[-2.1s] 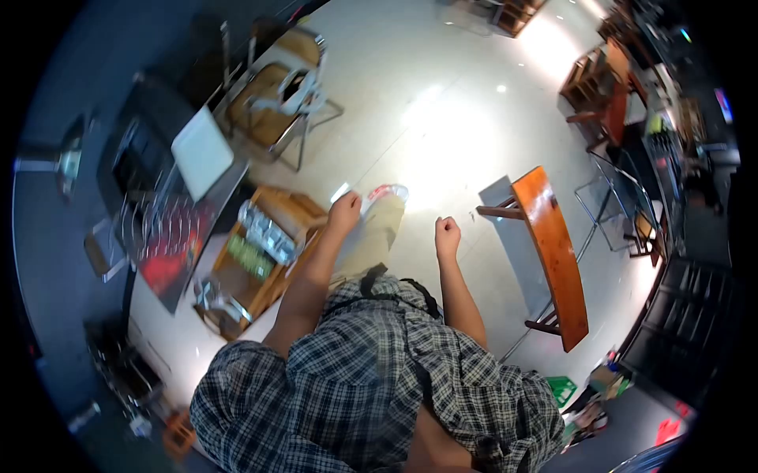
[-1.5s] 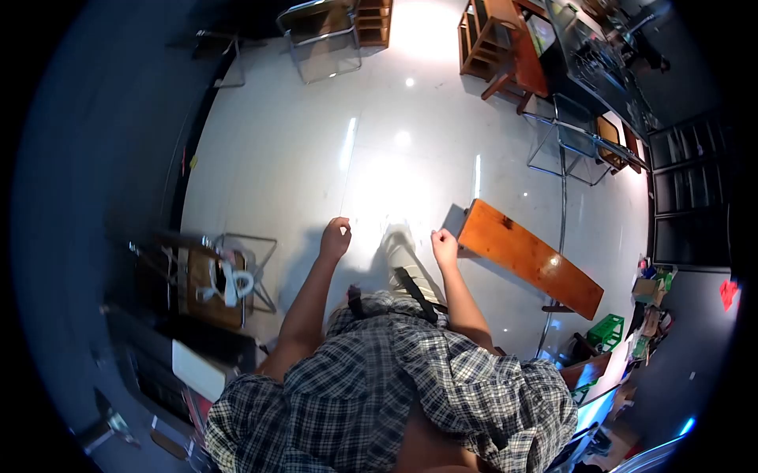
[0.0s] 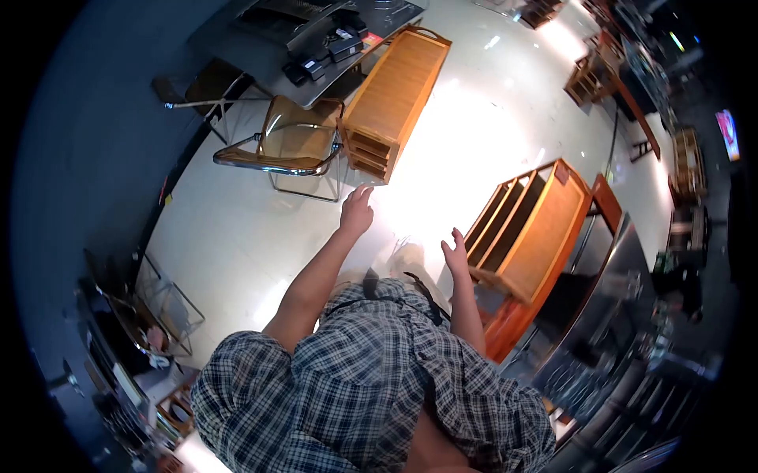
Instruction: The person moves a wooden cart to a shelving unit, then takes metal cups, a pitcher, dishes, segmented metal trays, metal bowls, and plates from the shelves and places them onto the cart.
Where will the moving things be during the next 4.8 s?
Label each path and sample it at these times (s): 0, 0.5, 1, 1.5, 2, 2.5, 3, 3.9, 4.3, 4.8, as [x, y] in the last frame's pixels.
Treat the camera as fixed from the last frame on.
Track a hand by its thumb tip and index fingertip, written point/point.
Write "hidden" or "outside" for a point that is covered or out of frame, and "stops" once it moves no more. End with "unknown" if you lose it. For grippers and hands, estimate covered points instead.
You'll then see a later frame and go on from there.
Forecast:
wooden cart with tray top: [394, 92] [394, 92] [394, 92] [393, 76] [394, 79] [394, 94] [397, 95] [442, 83] [481, 77] [506, 66]
left hand: [368, 206]/[371, 188] [383, 150]/[373, 136] [381, 115]/[371, 111] [370, 122]/[357, 119] [373, 121]/[371, 121] [368, 162]/[356, 167] [365, 156]/[349, 157] [369, 112]/[366, 114] [410, 74]/[404, 76] [448, 46]/[440, 46]
right hand: [442, 241]/[456, 227] [424, 135]/[420, 120] [417, 99]/[408, 88] [424, 94]/[415, 85] [433, 58]/[431, 50] [436, 55]/[437, 50] [440, 54]/[439, 54] [508, 72]/[507, 70] [545, 92]/[545, 91] [560, 97]/[561, 98]

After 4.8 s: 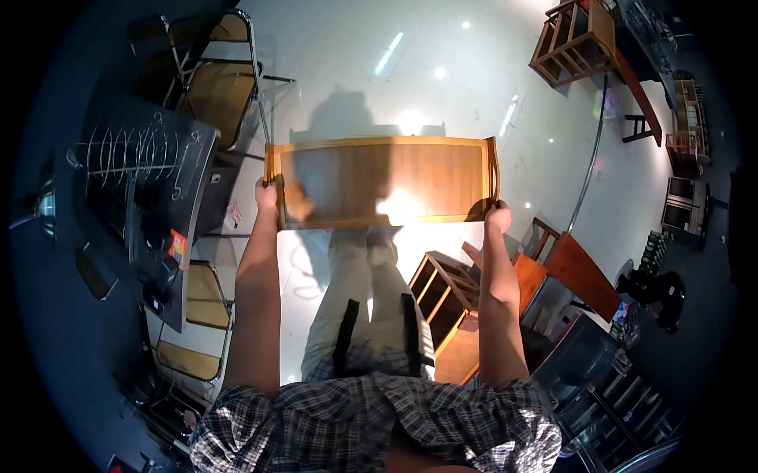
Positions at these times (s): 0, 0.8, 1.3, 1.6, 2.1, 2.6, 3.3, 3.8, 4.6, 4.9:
wooden cart with tray top: [381, 181] [396, 163] [432, 166] [432, 158] [422, 155] [414, 151] [471, 145] [530, 146] [591, 171] [584, 144]
left hand: [274, 181]/[268, 176] [312, 197]/[298, 180] [482, 172]/[480, 152] [510, 167]/[498, 147] [502, 161]/[491, 158] [495, 157]/[484, 151] [527, 142]/[522, 141] [571, 156]/[563, 155] [605, 183]/[600, 182] [600, 166]/[595, 165]
right hand: [493, 206]/[498, 201] [440, 248]/[451, 238] [524, 205]/[535, 193] [549, 190]/[553, 172] [527, 154]/[514, 140] [507, 143]/[492, 142] [522, 127]/[517, 130] [562, 143]/[554, 138] [606, 167]/[603, 165] [603, 151]/[600, 146]

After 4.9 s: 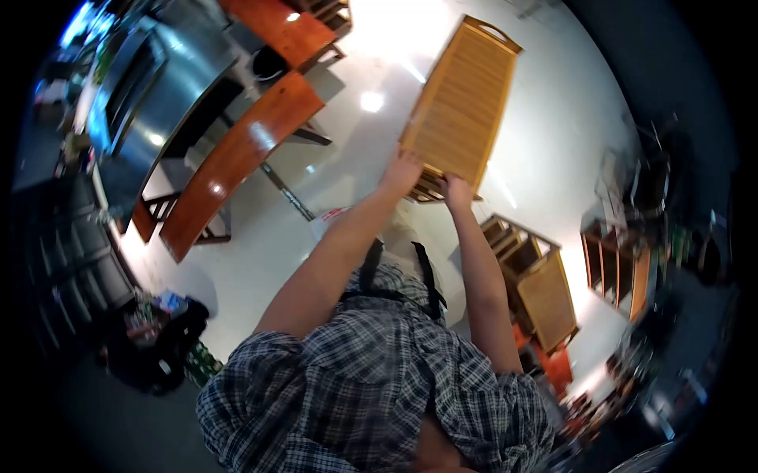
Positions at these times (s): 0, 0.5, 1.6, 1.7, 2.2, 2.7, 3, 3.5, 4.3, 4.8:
wooden cart with tray top: [462, 106] [428, 163] [344, 287] [344, 294] [331, 327] [318, 361] [313, 375] [307, 390] [325, 435] [335, 438]
left hand: [415, 169]/[417, 162] [368, 221]/[370, 215] [295, 317]/[294, 312] [294, 324]/[292, 320] [293, 353]/[291, 348] [290, 379]/[289, 376] [285, 386]/[284, 384] [291, 408]/[289, 405] [320, 434]/[319, 431] [334, 445]/[332, 443]
right hand: [438, 180]/[444, 178] [381, 230]/[388, 231] [307, 332]/[309, 330] [307, 334]/[308, 333] [306, 361]/[307, 358] [302, 388]/[304, 386] [297, 397]/[299, 395] [301, 414]/[302, 411] [336, 450]/[338, 449] [347, 449]/[347, 447]

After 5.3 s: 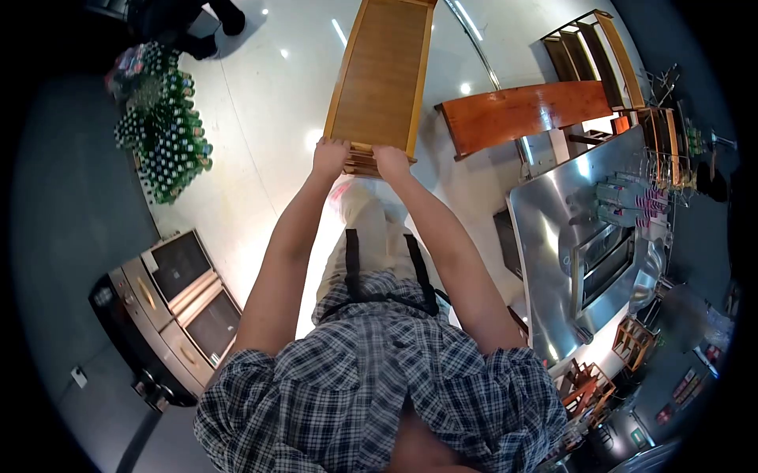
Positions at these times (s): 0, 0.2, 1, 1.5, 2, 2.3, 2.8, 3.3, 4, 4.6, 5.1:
wooden cart with tray top: [381, 73] [373, 107] [288, 262] [292, 286] [299, 304] [308, 313] [315, 328] [319, 334] [319, 379] [306, 389] [299, 392]
left hand: [343, 151]/[344, 148] [340, 188]/[342, 181] [289, 284]/[283, 271] [300, 303]/[295, 295] [305, 329]/[304, 324] [313, 344]/[314, 342] [331, 353]/[331, 354] [333, 362]/[335, 363] [346, 404]/[347, 404] [330, 411]/[332, 410] [321, 408]/[321, 405]
right hand: [376, 155]/[377, 152] [372, 188]/[373, 184] [303, 272]/[305, 269] [298, 307]/[299, 305] [309, 336]/[309, 334] [321, 343]/[318, 342] [316, 279]/[306, 272] [316, 267]/[318, 263] [284, 331]/[287, 329] [278, 348]/[279, 348] [274, 365]/[275, 358]

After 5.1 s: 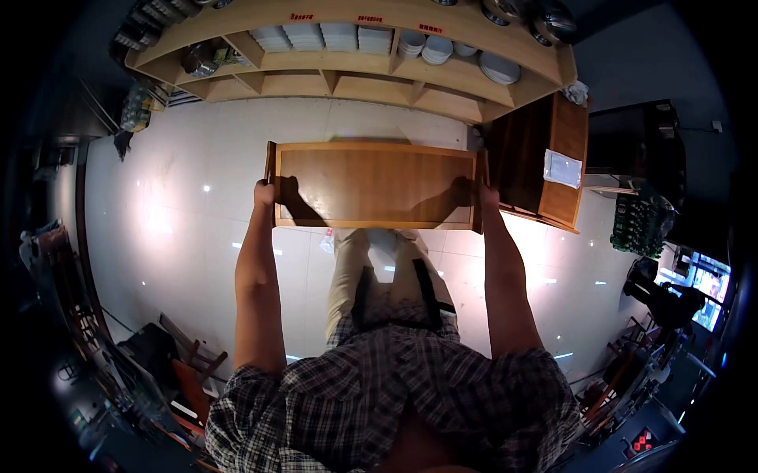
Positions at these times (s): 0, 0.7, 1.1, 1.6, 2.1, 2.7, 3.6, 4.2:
wooden cart with tray top: [377, 186] [359, 182] [352, 192] [349, 189] [337, 184] [337, 182] [347, 188] [347, 188]
left hand: [270, 187]/[272, 182] [259, 165]/[259, 160] [252, 178]/[252, 172] [250, 172]/[247, 160] [273, 215]/[274, 206] [205, 234]/[210, 231] [139, 174]/[144, 171] [131, 124]/[132, 112]
right hand: [480, 181]/[482, 185] [452, 178]/[458, 189] [441, 186]/[443, 203] [426, 196]/[441, 204] [395, 226]/[392, 220] [320, 226]/[320, 239] [213, 155]/[212, 154] [174, 116]/[175, 124]

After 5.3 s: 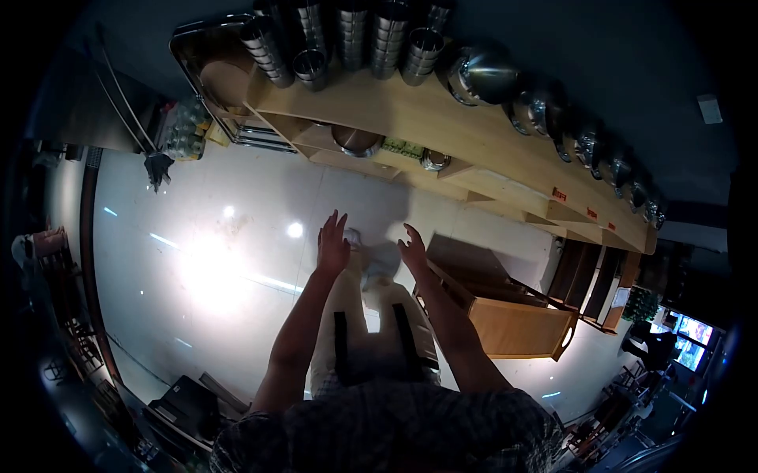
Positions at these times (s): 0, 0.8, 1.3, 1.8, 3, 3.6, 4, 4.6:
clear pitcher with metal lid: hidden [378, 164] [386, 158] [366, 189] [397, 368] [457, 404] [520, 398] [537, 362]
left hand: [346, 240]/[345, 215] [360, 197]/[358, 182] [357, 193]/[353, 177] [360, 197]/[344, 176] [396, 389]/[389, 372] [448, 424]/[474, 412] [516, 415]/[541, 403] [535, 380]/[534, 360]
right hand: [400, 241]/[406, 224] [380, 179]/[387, 171] [378, 173]/[382, 172] [371, 206]/[375, 207] [419, 382]/[422, 363] [461, 413]/[477, 400] [513, 408]/[539, 387] [530, 376]/[555, 362]

